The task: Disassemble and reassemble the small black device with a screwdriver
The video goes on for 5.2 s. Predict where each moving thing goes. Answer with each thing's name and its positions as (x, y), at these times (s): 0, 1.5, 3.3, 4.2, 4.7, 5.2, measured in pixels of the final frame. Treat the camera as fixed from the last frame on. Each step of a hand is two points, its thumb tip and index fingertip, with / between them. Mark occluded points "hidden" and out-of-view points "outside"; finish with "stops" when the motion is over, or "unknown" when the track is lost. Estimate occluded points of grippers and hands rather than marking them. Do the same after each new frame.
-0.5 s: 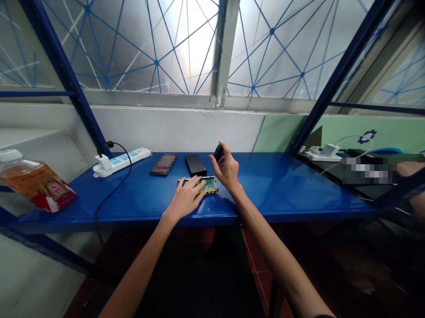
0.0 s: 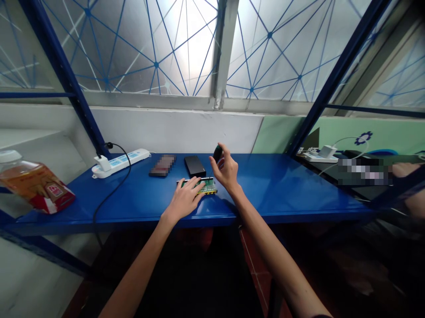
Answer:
green and black screwdriver: (216, 158) (223, 155) hidden (245, 176) stops
black device base with circuit board: (203, 186) (203, 186) (219, 159) (224, 152) (202, 157) (201, 164)
black device cover: (195, 165) (195, 165) hidden (189, 161) (192, 171) (196, 176)
right hand: (214, 158)/(219, 142) (218, 155)/(226, 139) (225, 155)/(228, 166) (231, 149)/(231, 161) (207, 151)/(213, 162) (205, 157)/(213, 166)

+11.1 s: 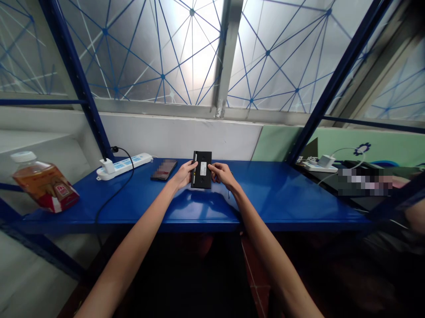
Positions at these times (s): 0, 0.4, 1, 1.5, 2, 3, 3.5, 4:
right hand: (207, 165)/(213, 172) (207, 165)/(213, 173) (208, 165)/(213, 172) (208, 165)/(213, 172) (207, 165)/(213, 173) (207, 165)/(214, 173) (205, 167)/(214, 178) (201, 170)/(201, 176)

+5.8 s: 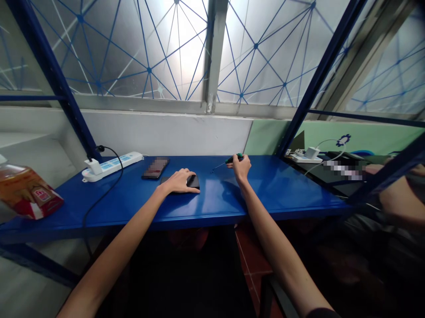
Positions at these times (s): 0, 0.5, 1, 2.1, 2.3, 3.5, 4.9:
green and black screwdriver: (230, 161) (224, 161) (213, 161) (213, 161) (213, 161) (225, 157) (222, 175)
black device base with circuit board: (189, 185) (185, 186) (181, 186) (181, 186) (181, 186) (187, 173) (183, 185)
black device cover: (189, 182) (185, 182) (181, 183) (181, 183) (181, 182) (187, 170) (183, 182)
left hand: (201, 192)/(197, 176) (200, 175)/(197, 172) (196, 174)/(195, 174) (195, 174)/(195, 175) (194, 174)/(195, 175) (199, 178)/(196, 161) (205, 193)/(202, 177)
right hand: (235, 156)/(235, 157) (231, 155)/(233, 156) (222, 154)/(224, 157) (220, 156)/(222, 157) (220, 156)/(222, 157) (236, 152)/(237, 155) (230, 169)/(231, 174)

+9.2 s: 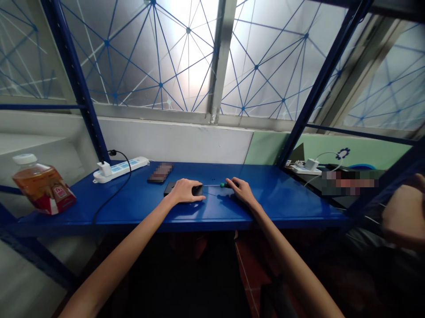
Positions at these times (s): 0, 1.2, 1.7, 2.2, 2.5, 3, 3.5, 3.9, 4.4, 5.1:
green and black screwdriver: (222, 185) (222, 186) (223, 186) (222, 186) (222, 186) (222, 185) (223, 186) (223, 184) (223, 184) (230, 180)

